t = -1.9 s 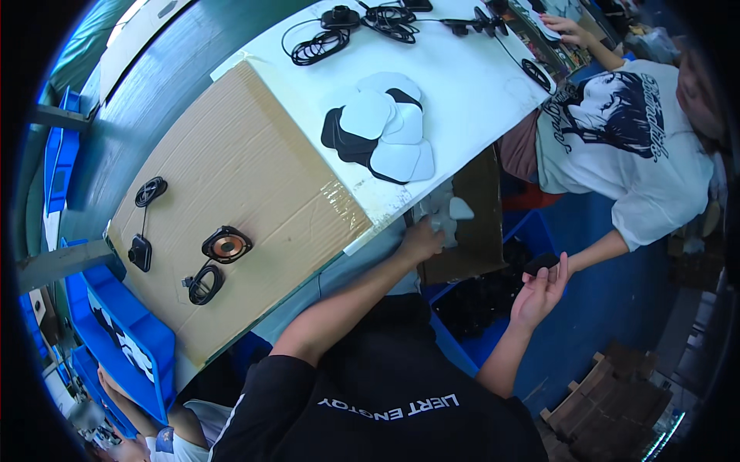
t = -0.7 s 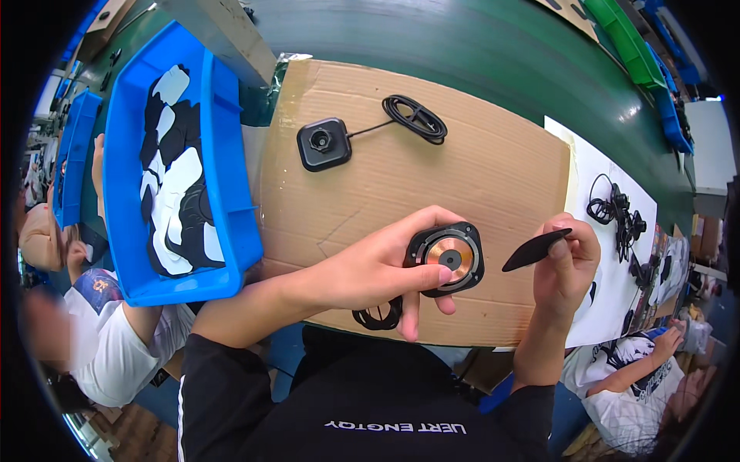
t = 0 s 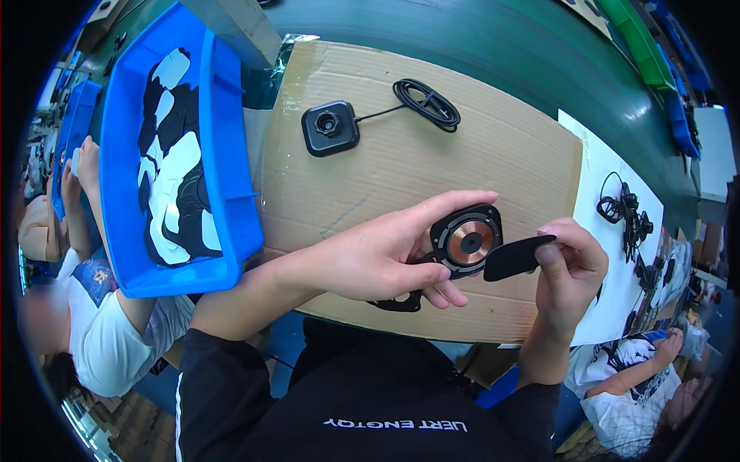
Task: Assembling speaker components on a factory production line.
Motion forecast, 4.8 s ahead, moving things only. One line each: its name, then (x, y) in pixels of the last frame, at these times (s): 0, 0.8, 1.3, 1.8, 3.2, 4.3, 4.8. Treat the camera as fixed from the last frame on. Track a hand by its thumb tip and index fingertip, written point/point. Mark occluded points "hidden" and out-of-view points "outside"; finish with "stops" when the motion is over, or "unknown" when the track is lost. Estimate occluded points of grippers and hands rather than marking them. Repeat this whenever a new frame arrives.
black copper-coil module with cable: (467, 240) (470, 248) (470, 247) (469, 246) (469, 245) (470, 249) (473, 269)
black adhesive pad: (518, 258) (478, 269) (477, 269) hidden (473, 268) stops
left hand: (442, 273)/(489, 200) (431, 294)/(491, 225) unknown
right hand: (534, 250)/(540, 233) (502, 266)/(503, 249) (498, 268)/(501, 248) unknown

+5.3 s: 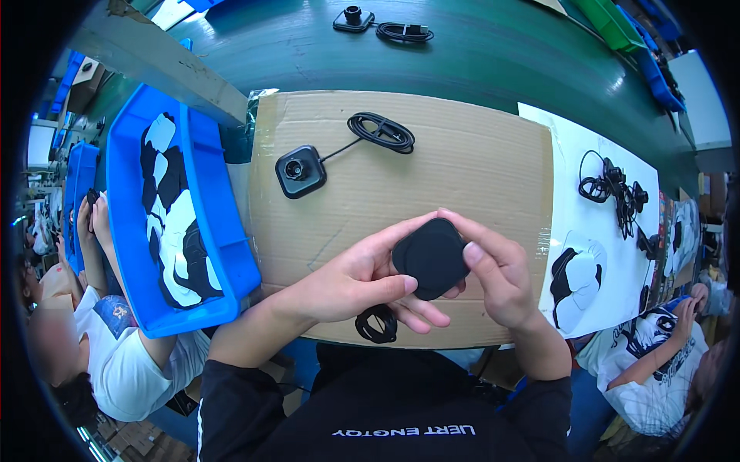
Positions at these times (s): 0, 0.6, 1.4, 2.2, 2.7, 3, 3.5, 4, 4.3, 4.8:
black copper-coil module with cable: (430, 259) (523, 307) hidden hidden hidden hidden hidden hidden hidden hidden
black copper-coil module with cable: (301, 172) (301, 172) (352, 204) (429, 246) (429, 246) (459, 249) (466, 223) (456, 236) stops
black copper-coil module with cable: (353, 21) (353, 21) (353, 21) (428, 35) (517, 206) (514, 231) stops
black adhesive pad: (431, 259) (523, 307) hidden hidden hidden hidden hidden hidden hidden hidden
black adhesive pad: hidden hidden hidden (568, 266) (571, 266) (583, 260) (550, 243) (460, 201) (461, 229) (464, 262)
left hand: (414, 286)/(442, 221) (380, 239)/(375, 161) (336, 222)/(351, 190) (468, 51)/(480, 36) (464, 136)/(457, 97) (438, 244)/(466, 226) (465, 236)/(472, 194) (441, 219)/(444, 221) (437, 253)/(443, 245) (439, 283)/(446, 282)
right hand: (458, 257)/(442, 209) (534, 322)/(533, 263) (494, 414)/(497, 412) (555, 277)/(583, 262) (569, 277)/(585, 266) (576, 263)/(589, 246) (584, 281)/(591, 283) (455, 227)/(459, 185) (454, 256)/(450, 200) (455, 282)/(441, 231)

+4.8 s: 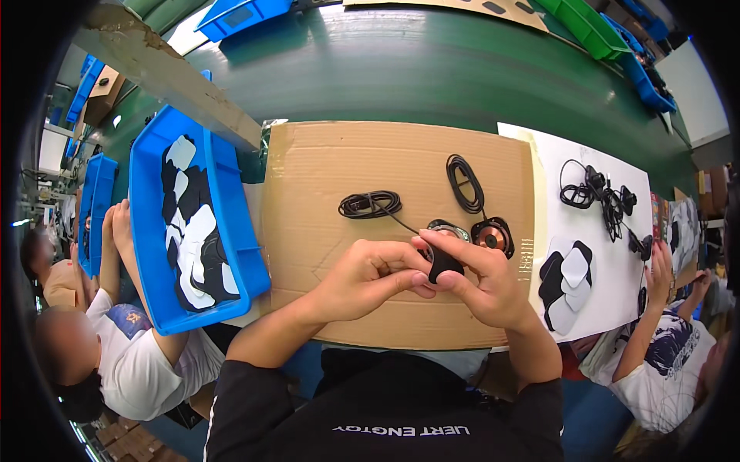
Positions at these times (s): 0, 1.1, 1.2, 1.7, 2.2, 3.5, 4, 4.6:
black copper-coil module with cable: (445, 234) (445, 234) (445, 234) (445, 234) (441, 230) (417, 264) (417, 261) (422, 267)
black adhesive pad: (444, 262) (588, 418) (583, 427) (559, 390) (513, 263) (507, 262) (450, 263) (464, 267)
white backing paper: hidden (470, 396) (505, 394) hidden hidden hidden hidden hidden
left hand: (422, 280)/(429, 279) (454, 386)/(454, 387) (486, 386)/(485, 389) (489, 379)/(507, 370) (428, 243)/(426, 221) (408, 274)/(432, 234) (401, 292)/(432, 221) (402, 293)/(436, 231)
right hand: (437, 281)/(423, 236) (592, 413)/(603, 411) (585, 426)/(597, 423) (561, 392)/(577, 386) (525, 252)/(541, 234) (515, 252)/(525, 244) (469, 257)/(472, 242) (476, 258)/(480, 243)

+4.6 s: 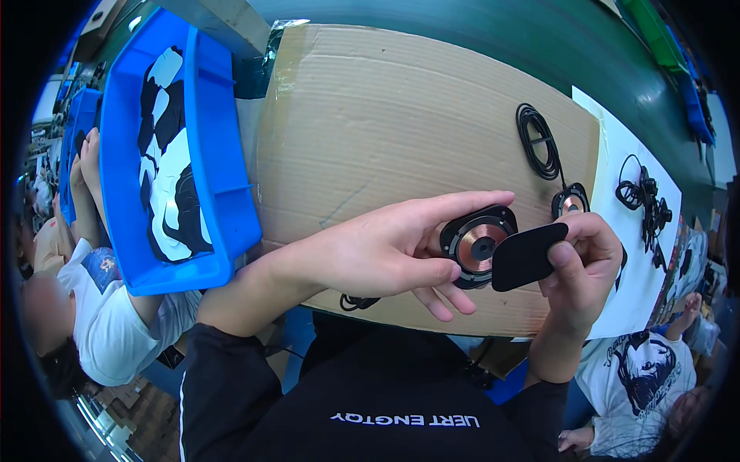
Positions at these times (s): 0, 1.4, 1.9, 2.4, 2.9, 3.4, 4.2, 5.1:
black adhesive pad: (528, 256) (516, 259) (492, 261) (486, 259) (486, 259) (479, 258) stops
left hand: (447, 277)/(500, 200) (451, 286)/(499, 203) (445, 283)/(501, 202) (441, 283)/(498, 203) (449, 285)/(496, 204) (450, 284)/(495, 209) (443, 273)/(492, 209) (452, 261)/(490, 222)
right hand: (546, 249)/(554, 232) (533, 254)/(542, 241) (517, 256)/(522, 243) (512, 256)/(518, 244) (509, 256)/(517, 243) stops

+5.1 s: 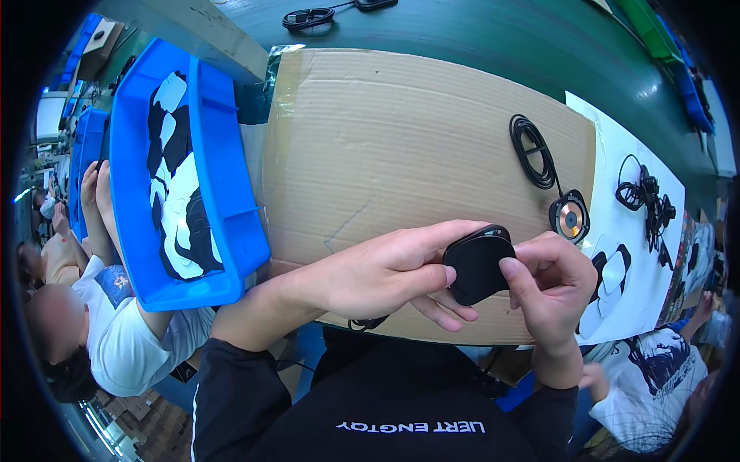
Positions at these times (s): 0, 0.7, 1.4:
black copper-coil module with cable: (479, 258) (479, 250) (476, 241)
black adhesive pad: (479, 268) (478, 250) (476, 241)
left hand: (451, 275)/(488, 235) (450, 273)/(487, 221) (464, 269)/(484, 215)
right hand: (503, 266)/(510, 257) (506, 243)/(517, 229) (501, 256)/(491, 201)

